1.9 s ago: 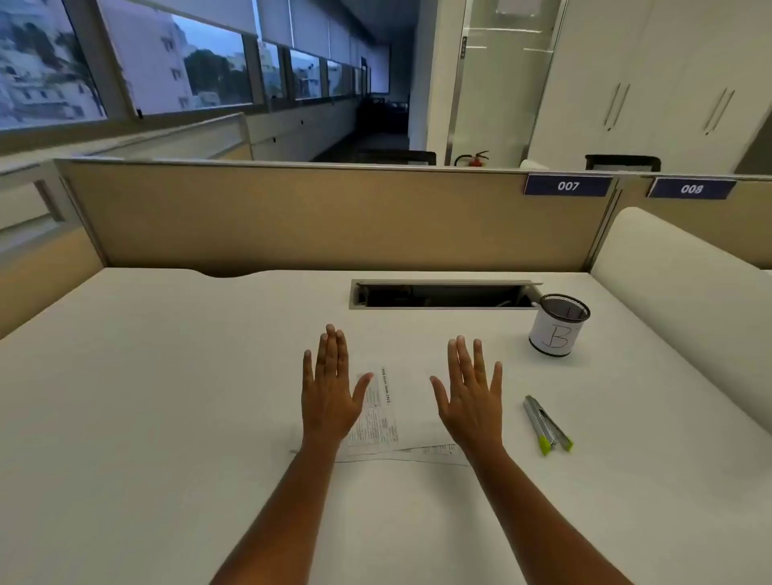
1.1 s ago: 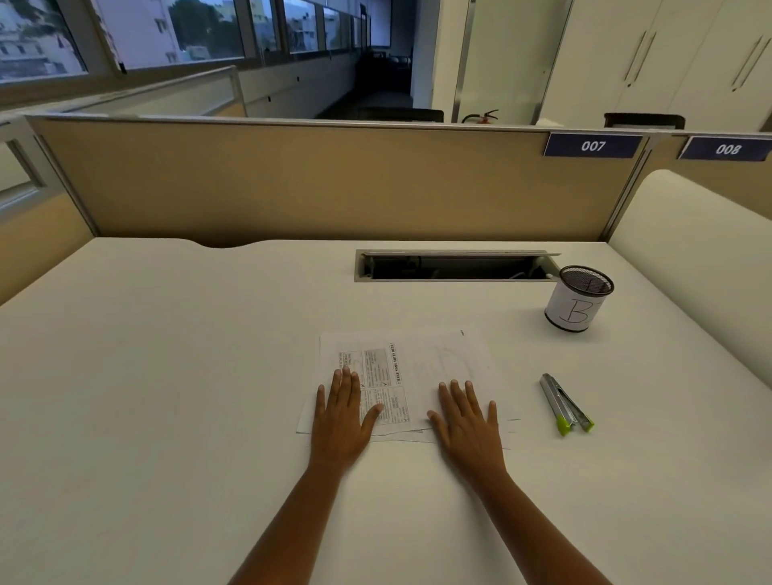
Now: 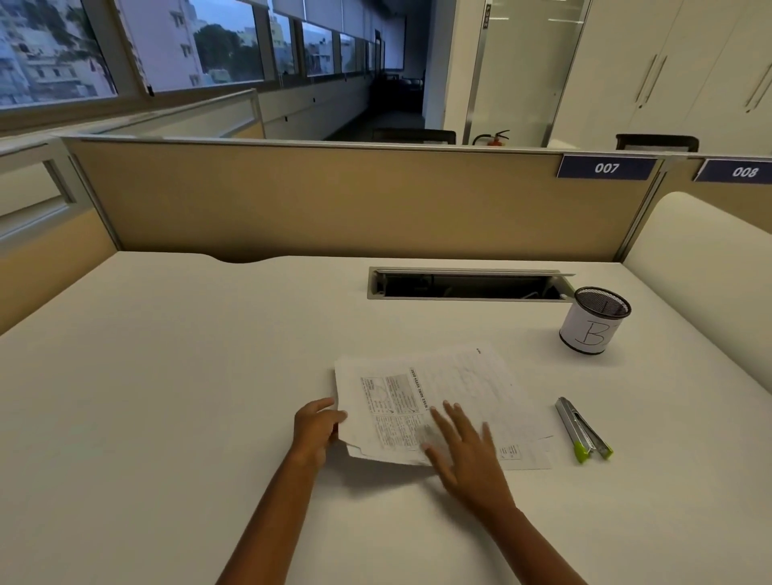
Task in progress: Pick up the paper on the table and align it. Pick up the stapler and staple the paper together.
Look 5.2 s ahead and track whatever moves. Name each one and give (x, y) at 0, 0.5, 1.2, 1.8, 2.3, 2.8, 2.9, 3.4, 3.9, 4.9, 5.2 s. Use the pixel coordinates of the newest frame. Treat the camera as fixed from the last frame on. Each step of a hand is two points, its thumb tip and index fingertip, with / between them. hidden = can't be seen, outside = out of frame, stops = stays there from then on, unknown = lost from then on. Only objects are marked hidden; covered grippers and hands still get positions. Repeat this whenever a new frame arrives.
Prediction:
stack of printed paper sheets: (432, 408) (417, 378) (445, 360) (426, 368) (431, 366) (433, 363) (429, 359) (445, 334) (461, 335) (465, 341) (439, 354)
silver and green stapler: (583, 431) (583, 431) (581, 427) (579, 424) (518, 390) (457, 364) (460, 359) (461, 353) (453, 356) (461, 357) (493, 336)
left hand: (345, 419)/(335, 403) (362, 354)/(365, 348) (440, 291)/(427, 300) (378, 310)/(382, 316) (397, 316)/(393, 311) (416, 312)/(418, 311) (417, 309)/(417, 309) (422, 310)/(414, 308) (421, 310)/(412, 310) (428, 313)/(422, 312) (426, 302)/(424, 304)
right hand: (425, 443)/(432, 402) (435, 365)/(428, 359) (470, 286)/(471, 267) (574, 436)/(590, 434) (515, 385)/(498, 388) (436, 330)/(417, 351) (438, 328)/(418, 349) (440, 323)/(423, 341) (433, 325)/(422, 344) (445, 330)/(438, 351) (475, 314)/(468, 328)

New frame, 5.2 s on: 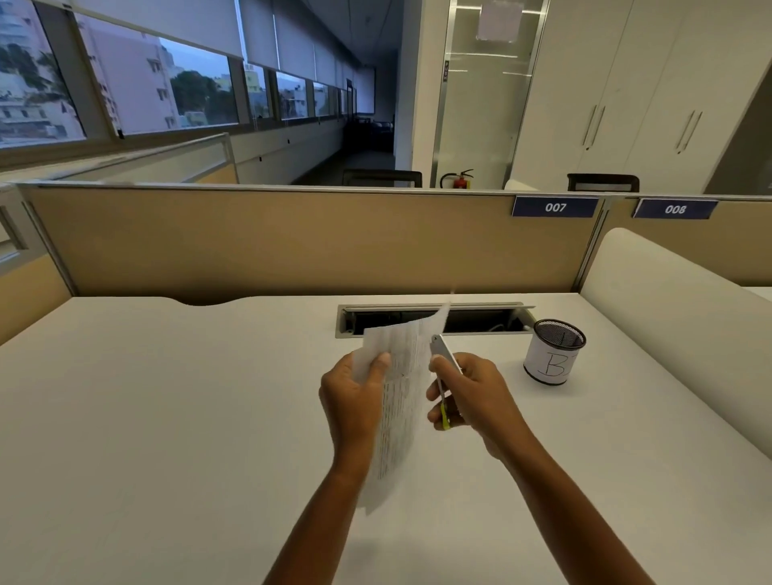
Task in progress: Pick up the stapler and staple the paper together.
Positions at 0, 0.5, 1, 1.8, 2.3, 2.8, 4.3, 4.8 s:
stack of printed paper sheets: (398, 398) (403, 422) (394, 418) (401, 438) (390, 416) (394, 411) (394, 400) (390, 421)
silver and green stapler: (444, 381) (426, 399) (439, 387) (444, 393) (440, 387) (437, 391) (429, 391) (427, 393)
left hand: (383, 347)/(382, 349) (388, 362)/(387, 353) (395, 355)/(400, 352) (398, 344)/(402, 344) (397, 345)/(390, 338) (396, 342)/(387, 343) (393, 344)/(383, 345) (389, 348)/(385, 350)
right hand: (431, 357)/(423, 371) (406, 372)/(408, 372) (414, 367)/(416, 375) (418, 361)/(402, 387) (414, 351)/(398, 373) (411, 356)/(396, 376) (403, 361)/(392, 383) (402, 359)/(389, 381)

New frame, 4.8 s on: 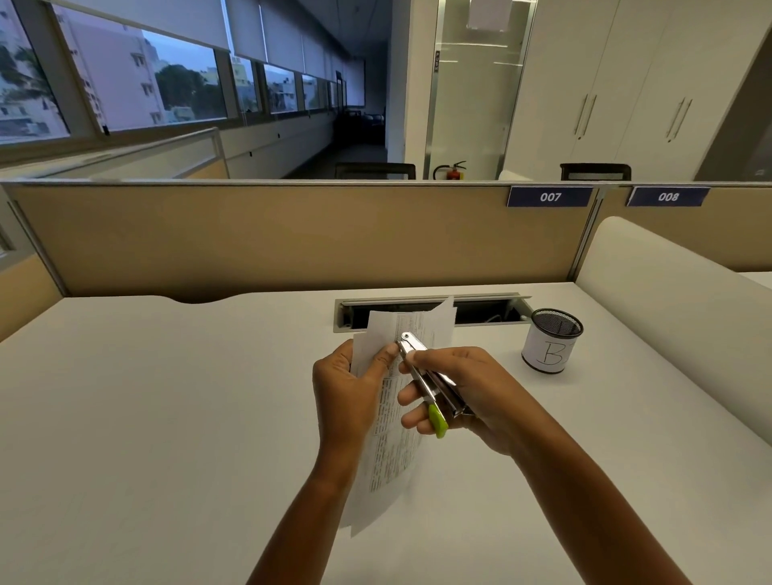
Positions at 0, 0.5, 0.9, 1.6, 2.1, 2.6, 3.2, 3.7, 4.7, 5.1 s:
stack of printed paper sheets: (393, 413) (393, 421) (394, 427) (398, 425) (397, 427) (401, 412) (403, 413) (403, 417) (403, 399) (404, 402)
silver and green stapler: (431, 384) (428, 387) (431, 387) (431, 396) (425, 396) (436, 389) (433, 393) (433, 393) (428, 397) (422, 398)
left hand: (391, 341)/(386, 342) (387, 345)/(383, 342) (390, 347)/(391, 353) (391, 356)/(384, 360) (388, 354)/(382, 363) (385, 345)/(389, 346) (394, 352)/(389, 349) stops
right hand: (404, 351)/(392, 373) (398, 363)/(395, 385) (402, 364)/(398, 384) (402, 374)/(406, 395) (395, 370)/(403, 385) (412, 364)/(403, 387) (408, 362)/(396, 386) (406, 369)/(401, 391) (404, 369)/(395, 395) (399, 369)/(393, 390)

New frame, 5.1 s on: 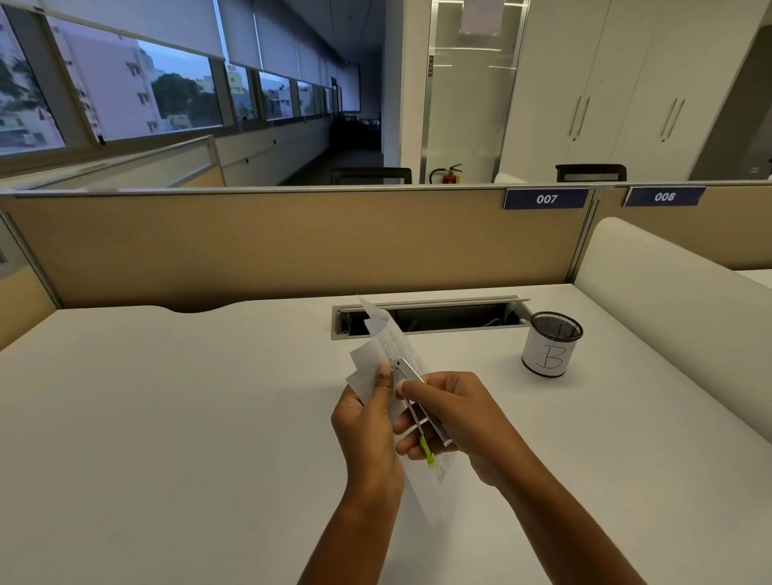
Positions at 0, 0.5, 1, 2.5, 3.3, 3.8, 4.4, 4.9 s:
stack of printed paper sheets: (402, 413) (377, 363) (368, 361) (416, 447) (420, 441) (411, 392) (416, 439) (407, 425)
silver and green stapler: (420, 409) (405, 402) (414, 397) (439, 374) (451, 387) (465, 393) (456, 399) (451, 402)
left hand: (387, 364)/(380, 360) (379, 364)/(380, 359) (382, 362)/(380, 358) (400, 342)/(401, 350) (409, 342)/(409, 345) (411, 346)/(403, 338) (408, 351)/(409, 359) (406, 351)/(402, 359)
right hand: (395, 379)/(390, 401) (391, 366)/(382, 396) (402, 363)/(387, 383) (412, 380)/(412, 352) (423, 360)/(421, 364) (427, 359)/(414, 380) (421, 361)/(408, 383) (417, 366)/(405, 387)

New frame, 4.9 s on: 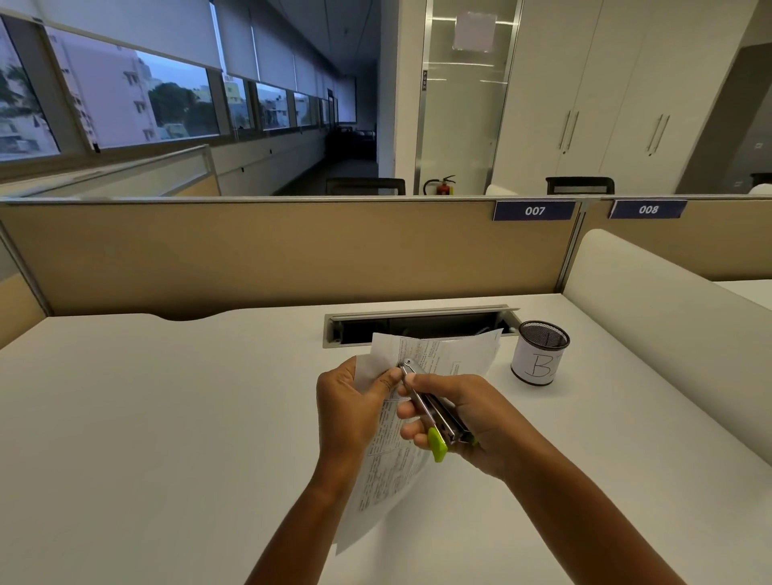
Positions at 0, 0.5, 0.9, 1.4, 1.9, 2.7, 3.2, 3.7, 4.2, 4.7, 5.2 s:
stack of printed paper sheets: (393, 432) (390, 417) (393, 400) (394, 402) (399, 408) (411, 444) (408, 435) (411, 450) (412, 440) (418, 452) (403, 457)
silver and green stapler: (435, 409) (423, 406) (415, 402) (421, 397) (442, 374) (437, 388) (440, 383) (435, 386) (447, 381) (445, 379) (437, 394)
left hand: (393, 359)/(389, 367) (389, 360)/(381, 363) (387, 355)/(376, 354) (388, 353)/(373, 351) (390, 357)/(382, 356) (397, 353)/(402, 367) (399, 355)/(400, 371) (399, 351)/(405, 360) (410, 363)/(400, 370) (410, 374)/(403, 370) (403, 378)/(400, 386)
right hand: (403, 374)/(391, 394) (396, 376)/(389, 395) (395, 370)/(396, 390) (399, 364)/(401, 379) (419, 348)/(418, 351) (411, 379)/(416, 351) (411, 412)/(417, 388) (414, 410)/(411, 381) (427, 376)/(429, 355) (426, 376)/(432, 355) (416, 390)/(422, 360)

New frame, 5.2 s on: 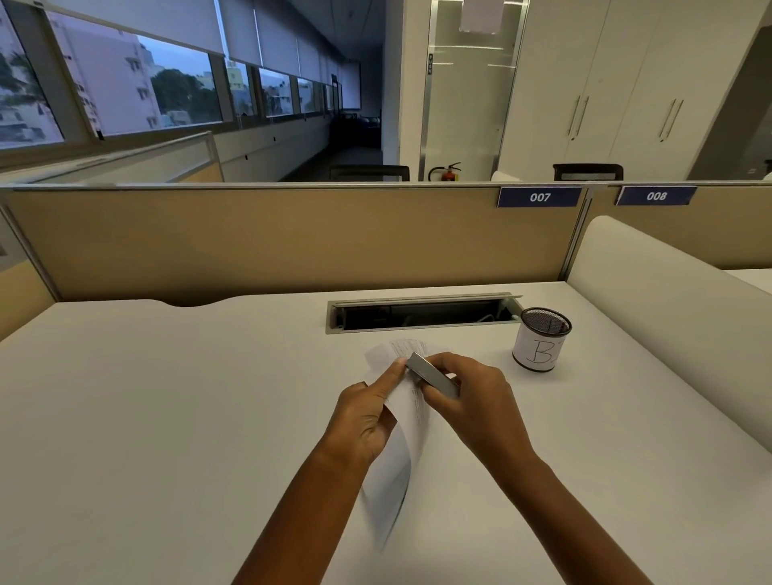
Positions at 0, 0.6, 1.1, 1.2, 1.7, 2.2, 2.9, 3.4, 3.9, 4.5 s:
stack of printed paper sheets: (402, 437) (421, 434) (413, 442) (414, 442) (409, 441) (408, 442) (411, 434) (421, 437) (406, 440) (406, 446)
silver and green stapler: (435, 376) (444, 363) (442, 371) (443, 370) (434, 370) (428, 370) (450, 363) (457, 369) (443, 374) (428, 377)
left hand: (402, 360)/(400, 369) (403, 347)/(402, 346) (403, 351)/(405, 355) (405, 349)/(406, 354) (408, 342)/(401, 350) (404, 343)/(403, 345) (409, 339)/(415, 343) (417, 343)/(417, 347) (415, 341)/(409, 350) (408, 346)/(398, 358)
right hand: (415, 372)/(421, 343) (422, 353)/(420, 322) (424, 398)/(425, 371) (425, 395)/(426, 369) (424, 400)/(422, 366) (426, 398)/(423, 360) (435, 378)/(427, 348) (440, 379)/(435, 352) (436, 391)/(430, 365) (434, 396)/(423, 363)

